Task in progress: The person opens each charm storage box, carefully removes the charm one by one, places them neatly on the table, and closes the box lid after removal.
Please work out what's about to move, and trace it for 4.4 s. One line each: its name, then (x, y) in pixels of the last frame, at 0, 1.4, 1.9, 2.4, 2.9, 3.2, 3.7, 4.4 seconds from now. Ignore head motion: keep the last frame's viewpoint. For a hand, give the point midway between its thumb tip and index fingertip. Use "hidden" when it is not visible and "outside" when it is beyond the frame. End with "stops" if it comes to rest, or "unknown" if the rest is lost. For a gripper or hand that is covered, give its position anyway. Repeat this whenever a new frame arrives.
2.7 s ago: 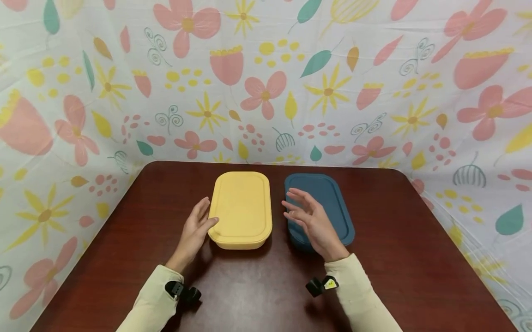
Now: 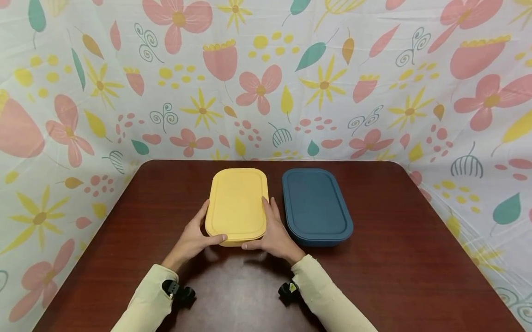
yellow box lid: (238, 203) (237, 203) (237, 199) (235, 194) (232, 190) (230, 189) (226, 188) (225, 190)
left hand: (226, 216) (226, 220) (225, 215) (221, 209) (214, 203) (207, 200) (199, 197) (193, 193)
right hand: (261, 219) (261, 216) (263, 212) (262, 206) (263, 203) (265, 201) (268, 195) (271, 194)

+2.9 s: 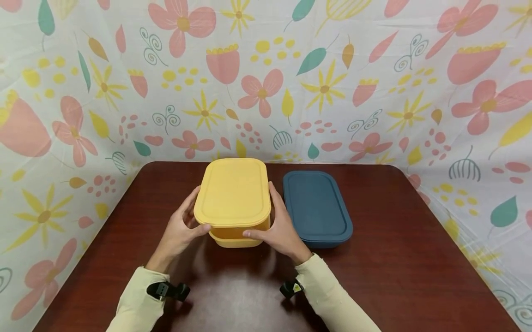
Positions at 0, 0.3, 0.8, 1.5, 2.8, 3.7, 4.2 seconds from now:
yellow box lid: (234, 191) (232, 190) (228, 189) (226, 190) (218, 179) (199, 188) (185, 189)
left hand: (215, 204) (210, 200) (201, 197) (196, 193) (191, 184) (178, 183) (163, 188)
right hand: (264, 204) (266, 202) (269, 196) (272, 194) (269, 191) (240, 190) (219, 198)

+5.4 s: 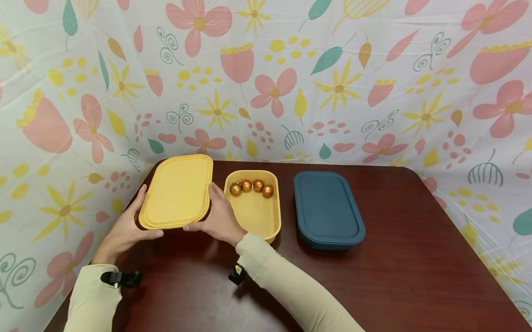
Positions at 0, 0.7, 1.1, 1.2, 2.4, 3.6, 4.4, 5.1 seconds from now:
yellow box lid: (178, 191) (172, 201) (173, 211) stops
left hand: (163, 208) (158, 218) (159, 228) (160, 230) (164, 230) (182, 182) (245, 194) (289, 200)
right hand: (203, 202) (196, 215) (196, 225) (197, 227) (198, 229) (205, 210) (270, 203) (316, 206)

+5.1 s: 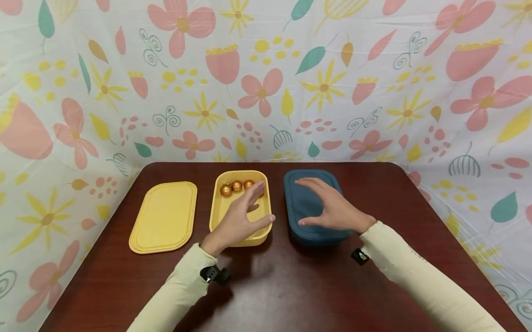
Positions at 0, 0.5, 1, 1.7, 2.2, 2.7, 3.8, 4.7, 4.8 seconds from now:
dark blue box lid: (318, 205) (318, 205) (318, 204) (317, 203) (318, 202) (320, 200) (329, 187) (362, 184) (368, 183)
left hand: (277, 198) (308, 211) (317, 217) (314, 218) (313, 217) (313, 213) (313, 196) (325, 192) (328, 191)
right hand: (304, 203) (337, 207) (343, 209) (342, 219) (344, 217) (347, 214) (372, 188) (408, 180) (412, 178)

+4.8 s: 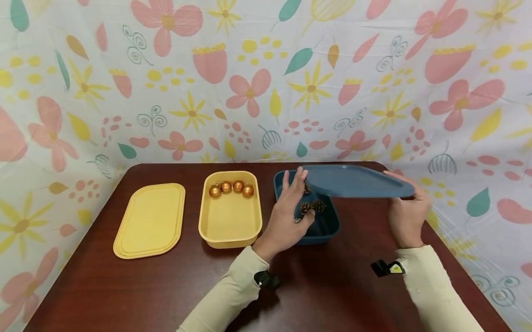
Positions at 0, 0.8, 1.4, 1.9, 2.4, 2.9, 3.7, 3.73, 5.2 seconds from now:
dark blue box lid: (355, 182) (370, 168) (362, 194) (370, 197) (374, 202) (381, 202) (380, 210) (379, 210) (370, 210)
left hand: (317, 190) (334, 170) (337, 183) (363, 200) (373, 216) (385, 216) (387, 224) (386, 224) (371, 222)
right hand: (395, 176) (411, 171) (404, 191) (411, 195) (413, 200) (422, 201) (418, 209) (418, 210) unknown

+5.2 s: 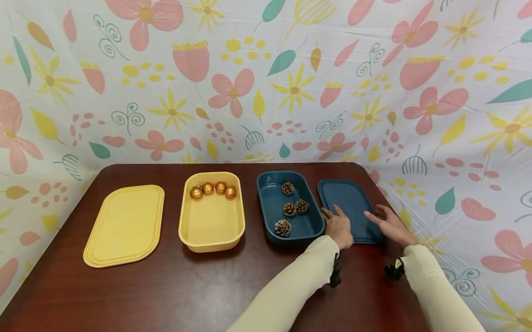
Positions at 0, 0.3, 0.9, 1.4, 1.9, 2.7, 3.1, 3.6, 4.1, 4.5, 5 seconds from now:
left hand: (351, 221) (360, 220) (358, 182) (244, 182) (194, 209) (196, 222) stops

